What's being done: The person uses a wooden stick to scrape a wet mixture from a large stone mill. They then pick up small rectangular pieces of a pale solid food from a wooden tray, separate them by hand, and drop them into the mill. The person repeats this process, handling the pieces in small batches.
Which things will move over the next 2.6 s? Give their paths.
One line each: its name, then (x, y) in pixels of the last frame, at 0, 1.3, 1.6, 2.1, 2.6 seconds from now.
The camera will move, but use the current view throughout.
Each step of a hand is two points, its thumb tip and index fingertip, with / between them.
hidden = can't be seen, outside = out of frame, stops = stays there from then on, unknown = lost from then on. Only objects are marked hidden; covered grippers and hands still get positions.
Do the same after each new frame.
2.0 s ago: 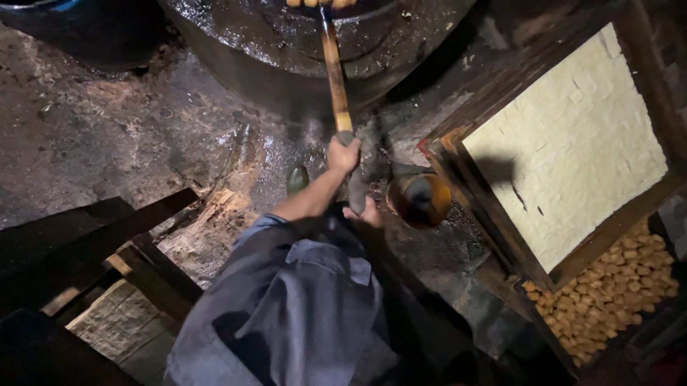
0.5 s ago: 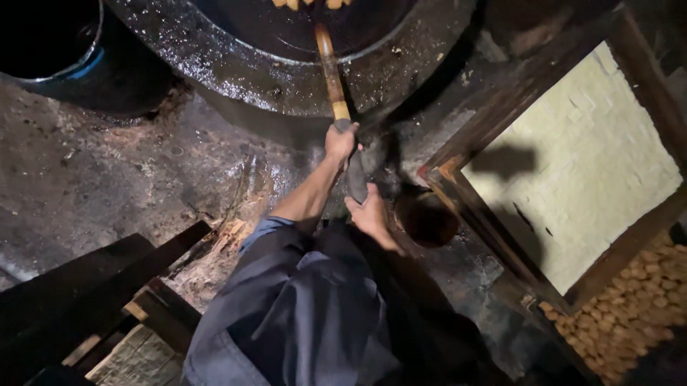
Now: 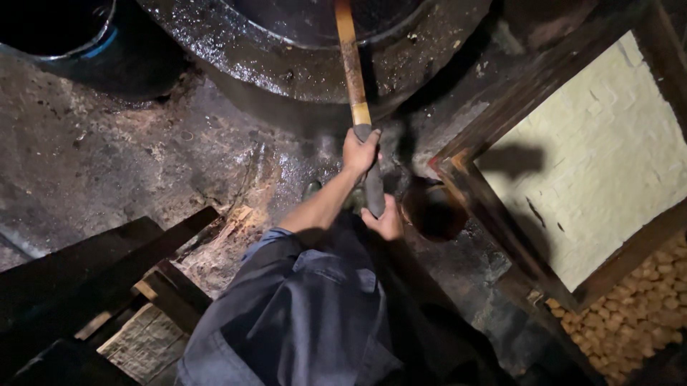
long wooden stick with grey grip: (360, 109) (340, 107) (291, 105) (123, 26) (99, 36)
left hand: (378, 131)/(369, 135) (356, 121)/(354, 127) (312, 115)/(309, 121) (160, 49)/(165, 56) (167, 95)/(163, 94)
right hand: (363, 209)/(379, 194) (347, 202)/(368, 184) (320, 211)/(340, 179) (170, 114)/(180, 84) (157, 101)/(159, 77)

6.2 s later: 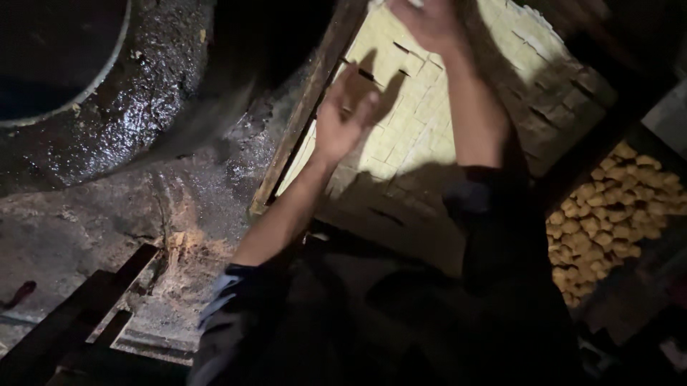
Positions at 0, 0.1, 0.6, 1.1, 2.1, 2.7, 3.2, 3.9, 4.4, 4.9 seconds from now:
handful of pale tofu pieces: (395, 9) (391, 29) (363, 73) (316, 85) (143, 8) hidden hidden hidden hidden hidden
handful of pale tofu pieces: hidden hidden hidden hidden outside outside outside (375, 13) outside (338, 42)
left hand: (368, 94)/(351, 62) (351, 71)/(350, 46) (336, 56)/(356, 39) (279, 67)/(311, 41) outside (402, 89)/(384, 39) (399, 90)/(384, 41) (387, 85)/(381, 51) (340, 40)/(342, 23) (306, 28)/(329, 7)
right hand: (388, 12)/outside (384, 40)/(389, 2) (361, 97)/(388, 53) (297, 111)/(338, 45) outside outside (384, 1)/outside (372, 18)/outside (365, 8)/outside (322, 58)/outside

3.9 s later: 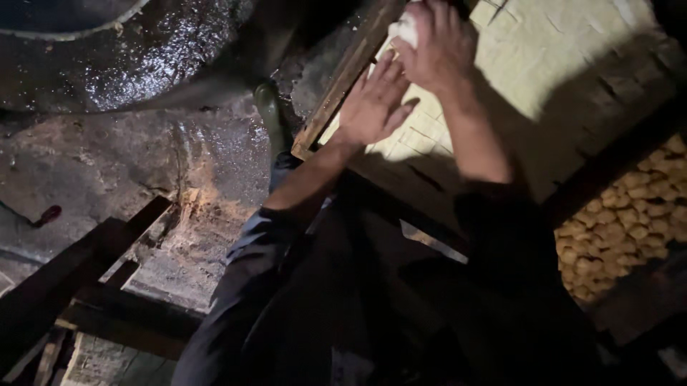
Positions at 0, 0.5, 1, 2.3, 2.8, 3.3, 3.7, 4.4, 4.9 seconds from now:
handful of pale tofu pieces: (405, 30) (410, 10) (365, 57) (371, 68) (380, 86) (386, 83) (375, 72) (367, 85) (370, 83)
left hand: (411, 104)/(408, 69) (367, 54)/(370, 38) (332, 39)/(358, 20) (331, 37)/(369, 21) (347, 57)/(382, 44) (353, 54)/(387, 43) (350, 62)/(377, 45) (320, 60)/(361, 38) (324, 56)/(364, 36)
right hand: (402, 35)/(413, 4) (395, 25)/(404, 3) (347, 72)/(401, 9) (404, 37)/(414, 17) (407, 5)/outside unknown

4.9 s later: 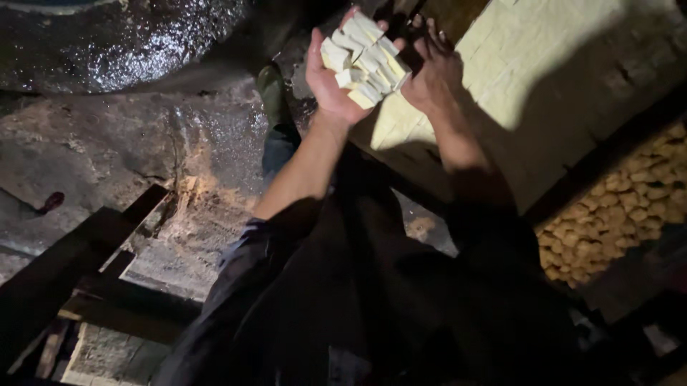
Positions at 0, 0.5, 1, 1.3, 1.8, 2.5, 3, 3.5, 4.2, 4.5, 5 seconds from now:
handful of pale tofu pieces: (364, 60) (362, 51) (344, 47) (337, 41) (293, 14) outside hidden hidden hidden hidden hidden
handful of pale tofu pieces: hidden hidden hidden hidden hidden hidden hidden (378, 15) (354, 45) (340, 45) (326, 41)
left hand: (313, 30)/(357, 6) (315, 15)/(355, 1) (321, 10)/(342, 2) (310, 14)/(346, 7) outside outside outside (362, 107)/(345, 61) (364, 109)/(350, 73) (339, 77)/(332, 60) (305, 20)/(336, 17)
right hand: (398, 59)/(410, 34) (427, 41)/(430, 24) (318, 77)/(340, 30) (325, 64)/(360, 32) (252, 44)/(259, 18) (349, 80)/(349, 52) (379, 48)/(389, 21) (367, 19)/(371, 0) (356, 40)/(365, 9) (346, 71)/(345, 34) (331, 57)/(339, 24)

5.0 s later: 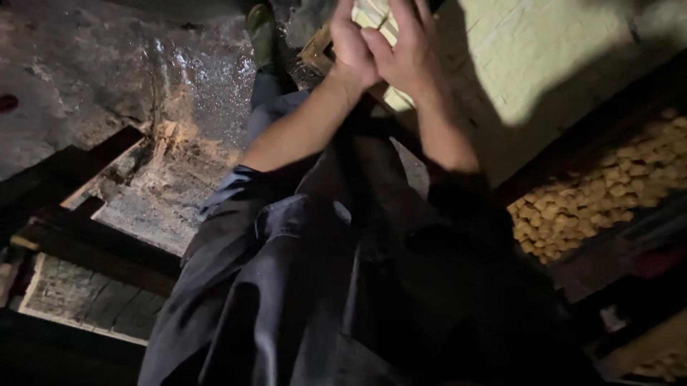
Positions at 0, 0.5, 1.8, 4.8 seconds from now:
right hand: (378, 36)/outside (375, 26)/outside (362, 49)/(369, 34) (370, 18)/outside

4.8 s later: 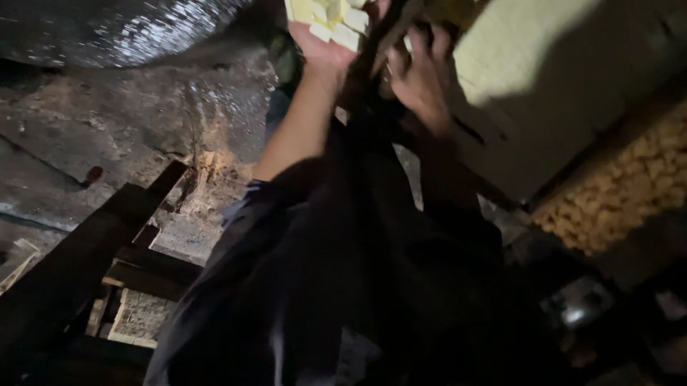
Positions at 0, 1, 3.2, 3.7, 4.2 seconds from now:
right hand: (397, 60)/(416, 27) (382, 34)/(405, 5) outside outside outside

